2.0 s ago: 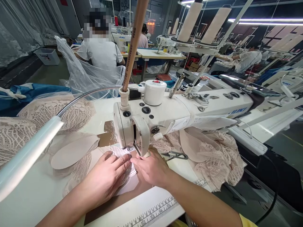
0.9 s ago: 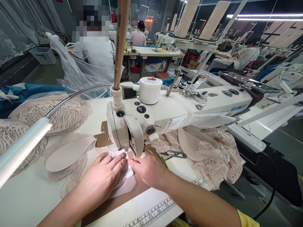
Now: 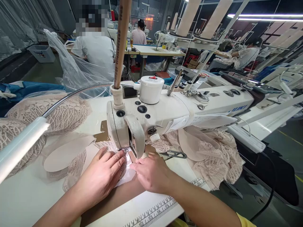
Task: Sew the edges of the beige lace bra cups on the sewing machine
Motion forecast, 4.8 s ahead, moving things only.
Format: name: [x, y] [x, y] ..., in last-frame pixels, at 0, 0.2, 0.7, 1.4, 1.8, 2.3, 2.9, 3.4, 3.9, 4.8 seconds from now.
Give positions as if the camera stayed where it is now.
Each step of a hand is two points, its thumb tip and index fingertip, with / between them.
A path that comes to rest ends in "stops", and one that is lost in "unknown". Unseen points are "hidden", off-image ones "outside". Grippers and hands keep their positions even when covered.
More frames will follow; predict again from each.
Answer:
beige lace bra cup: [97, 165] [97, 164] [95, 159] [93, 150] [89, 148] [73, 164] [111, 194] [110, 207] [112, 209] [115, 218]
black thread snips: [173, 154] [173, 154] [173, 154] [173, 154] [173, 154] [169, 160] [167, 161] [139, 169] [132, 168] [133, 169]
left hand: [121, 166]/[125, 162] [120, 168]/[128, 162] [117, 164]/[128, 158] [110, 158]/[123, 154] [114, 156]/[117, 150] [101, 162]/[109, 161] [111, 171]/[109, 149] [116, 176]/[114, 177] [119, 176]/[126, 173] [127, 181]/[114, 194]
right hand: [140, 171]/[132, 169] [140, 174]/[133, 171] [138, 170]/[134, 169] [137, 161]/[128, 156] [139, 159]/[135, 158] [180, 163]/[172, 163] [177, 171]/[163, 160] [138, 175]/[130, 171] [128, 177]/[124, 170] [125, 175]/[124, 172]

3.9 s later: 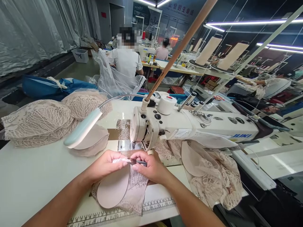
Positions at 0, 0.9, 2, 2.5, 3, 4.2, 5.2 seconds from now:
beige lace bra cup: [118, 186] [120, 192] [132, 199] [131, 196] [130, 193] [131, 193] [131, 196]
black thread snips: [138, 162] [138, 163] [139, 167] [141, 155] [140, 164] [139, 163] [137, 166]
left hand: [129, 163]/[132, 164] [134, 168]/[121, 176] [126, 182]/[129, 176] [134, 168]/[132, 171] [133, 167]/[134, 169] [130, 167]/[126, 174] [132, 168]/[118, 176]
right hand: [134, 167]/[131, 161] [131, 165]/[130, 163] [132, 172]/[134, 174] [139, 160]/[135, 157] [136, 170]/[133, 165] [136, 168]/[132, 164] [132, 169]/[129, 167]

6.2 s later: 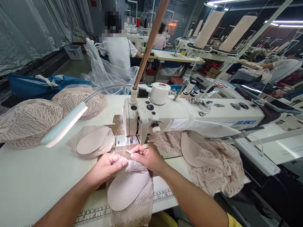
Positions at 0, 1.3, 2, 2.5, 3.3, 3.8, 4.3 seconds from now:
beige lace bra cup: [130, 189] [137, 209] [132, 207] [134, 203] stops
beige lace bra cup: [93, 141] [101, 177] [101, 183] [105, 188] [106, 190] [95, 185] [101, 183]
black thread snips: [132, 153] [142, 161] [130, 156] [132, 148] [125, 155] [129, 164] [128, 155]
left hand: [127, 161]/[114, 170] [109, 148]/[99, 155] [120, 162]/[121, 149] [123, 159]/[118, 165] [124, 162]/[122, 167] [105, 163]/[102, 166] [116, 159]/[114, 161]
right hand: [131, 156]/[130, 156] [136, 165]/[137, 168] [123, 160]/[132, 163] [132, 151]/[128, 150] [125, 156]/[125, 156] [126, 165]/[129, 172] [123, 158]/[120, 160]

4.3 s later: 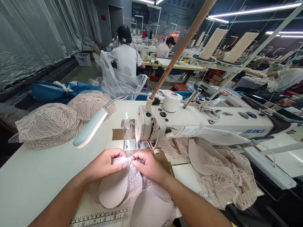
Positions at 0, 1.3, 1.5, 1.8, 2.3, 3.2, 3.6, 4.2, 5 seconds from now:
beige lace bra cup: [151, 209] [151, 209] [151, 209] [151, 209] [151, 209] [156, 218] hidden [17, 127] [59, 136]
beige lace bra cup: [115, 185] [117, 190] [122, 186] [121, 186] [119, 186] outside hidden [2, 125] [59, 132]
black thread snips: [137, 160] [136, 163] [139, 159] [138, 158] [138, 161] [179, 197] [107, 180] [109, 161] [169, 190]
left hand: [127, 163]/[124, 164] [131, 163]/[122, 171] [122, 157]/[121, 161] [129, 164]/[128, 162] [129, 163]/[124, 171] [113, 190]/[110, 194] unknown
right hand: [133, 162]/[130, 164] [129, 169]/[130, 161] [133, 163]/[133, 164] [132, 161]/[133, 162] [136, 166]/[134, 163] [173, 200]/[177, 206] [102, 183]/[94, 182] [114, 160]/[102, 160] [170, 193]/[159, 184]

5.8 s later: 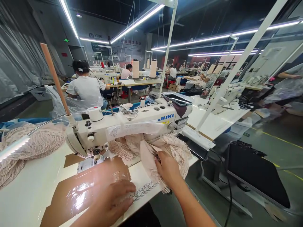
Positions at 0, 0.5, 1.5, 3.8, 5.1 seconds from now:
black thread snips: [158, 158] [138, 205] [116, 213] hidden [123, 179]
beige lace bra cup: hidden hidden [88, 226] outside [48, 209]
bunch of beige lace bra cups: [151, 161] [138, 183] [92, 213] [141, 153] [141, 153]
left hand: [130, 200]/[135, 188] [137, 159]/[140, 162] [62, 212]/[65, 215] outside outside/[67, 196]
right hand: [159, 160]/[157, 158] [132, 208]/[127, 204] [112, 216]/[110, 199] [110, 185]/[106, 181] [113, 188]/[106, 180]

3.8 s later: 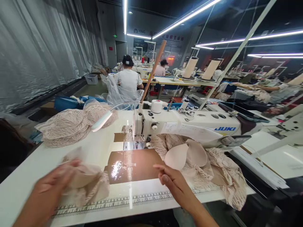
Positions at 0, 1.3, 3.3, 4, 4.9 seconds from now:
beige lace bra cup: [78, 184] [41, 176] stops
beige lace bra cup: [86, 178] [109, 168] outside [135, 218] [136, 185]
left hand: [79, 167]/[77, 163] [111, 182]/[120, 165] unknown
right hand: [162, 174]/[153, 168] [156, 176]/[150, 166] outside [143, 196]/[137, 193] [150, 172]/[149, 175]

